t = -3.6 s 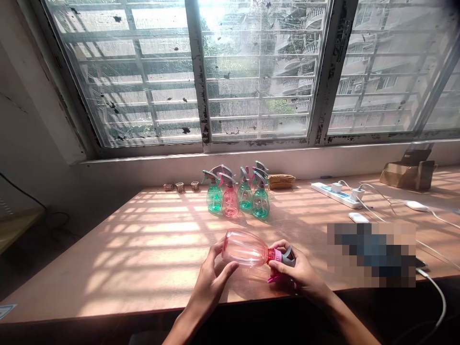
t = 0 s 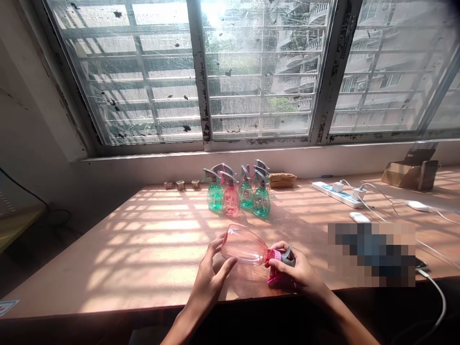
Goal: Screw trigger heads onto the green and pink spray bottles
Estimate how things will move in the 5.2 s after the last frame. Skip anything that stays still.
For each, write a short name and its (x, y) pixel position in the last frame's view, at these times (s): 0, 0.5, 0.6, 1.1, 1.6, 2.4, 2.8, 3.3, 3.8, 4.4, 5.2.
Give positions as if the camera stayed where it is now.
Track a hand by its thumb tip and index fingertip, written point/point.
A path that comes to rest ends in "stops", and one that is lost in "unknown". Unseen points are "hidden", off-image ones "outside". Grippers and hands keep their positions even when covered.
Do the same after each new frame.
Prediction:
pink translucent bottle: (244, 245) (244, 248) (243, 249) (245, 246) (246, 247) (248, 244) (248, 245) (240, 262) (244, 263) (243, 255) (241, 218)
pink and grey trigger head: (284, 261) (285, 259) (283, 261) (284, 258) (285, 259) (285, 260) (284, 260) (284, 278) (290, 290) (287, 265) (241, 226)
left hand: (232, 257)/(228, 238) (235, 260)/(230, 242) (233, 259)/(230, 240) (234, 257)/(231, 240) (233, 258)/(232, 243) (237, 263)/(231, 237) (234, 258)/(232, 239) (217, 249)/(223, 235) (213, 253)/(230, 237) (217, 258)/(224, 236) (249, 231)/(247, 220)
right hand: (270, 261)/(272, 255) (272, 258)/(274, 254) (271, 260)/(273, 255) (271, 257)/(273, 251) (273, 254)/(274, 254) (274, 254)/(275, 257) (273, 255)/(275, 259) (265, 285)/(265, 271) (272, 295)/(274, 276) (273, 262)/(270, 259) (248, 206)/(242, 210)

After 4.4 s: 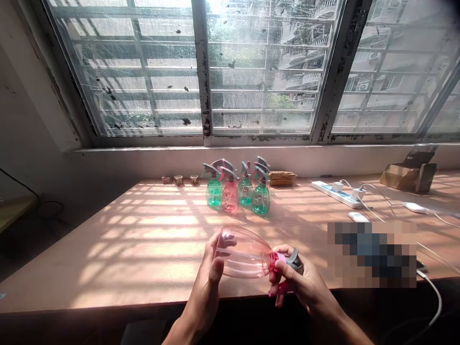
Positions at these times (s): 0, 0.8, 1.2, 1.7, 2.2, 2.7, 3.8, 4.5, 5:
pink translucent bottle: (243, 253) (241, 215) (235, 218) (243, 207) (242, 210) (242, 210) (242, 210) (244, 212) (239, 295)
pink and grey trigger head: (289, 265) (241, 224) (235, 202) (244, 184) (245, 183) (245, 183) (245, 183) (248, 190) (285, 258)
left hand: (217, 256)/(224, 233) (249, 228)/(247, 218) (242, 209)/(241, 203) (250, 206)/(240, 193) (198, 259)/(197, 243) (200, 257)/(198, 240) (201, 256)/(197, 241) (201, 261)/(204, 240) (237, 321)/(234, 260)
right hand: (275, 261)/(271, 258) (250, 203)/(243, 207) (260, 209)/(256, 205) (276, 238)/(283, 226) (280, 246)/(278, 231) (279, 247)/(277, 231) (279, 248)/(278, 231) (239, 190)/(245, 193) (278, 272)/(265, 256)

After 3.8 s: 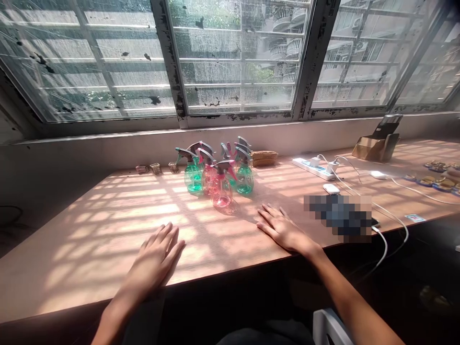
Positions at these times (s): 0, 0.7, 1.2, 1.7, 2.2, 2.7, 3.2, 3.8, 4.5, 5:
pink translucent bottle: (222, 195) (222, 196) (213, 276) (235, 303) (169, 231) (91, 222) stops
pink and grey trigger head: (224, 167) (223, 174) (244, 240) (253, 257) (284, 220) (267, 225) stops
green translucent bottle: (244, 181) (244, 181) (244, 181) (244, 181) (244, 181) (243, 182) (244, 226) (232, 299) (170, 224) (169, 227)
green and grey trigger head: (243, 155) (243, 155) (243, 155) (243, 155) (243, 155) (242, 155) (259, 190) (301, 194) (278, 207) (278, 207)
pink translucent bottle: (210, 181) (210, 181) (210, 181) (210, 181) (210, 181) (210, 181) (210, 181) (210, 181) (210, 181) (215, 210)
pink and grey trigger head: (206, 156) (206, 156) (206, 156) (206, 156) (206, 156) (206, 156) (206, 156) (206, 156) (206, 156) (223, 175)
left hand: (181, 244)/(178, 230) (179, 249)/(180, 229) (213, 299)/(209, 244) (238, 337)/(254, 286) (180, 233)/(171, 213) (210, 234)/(207, 210) (255, 235)/(239, 202) (233, 276)/(256, 271) (179, 218)/(159, 193) (231, 221)/(203, 193)
right hand: (258, 225)/(257, 210) (214, 175)/(221, 177) (247, 251)/(237, 237) (282, 261)/(258, 245) (285, 220)/(274, 212) (236, 154)/(243, 146) (253, 190)/(253, 194) (311, 204)/(315, 206) (226, 166)/(224, 156) (215, 175)/(216, 178)

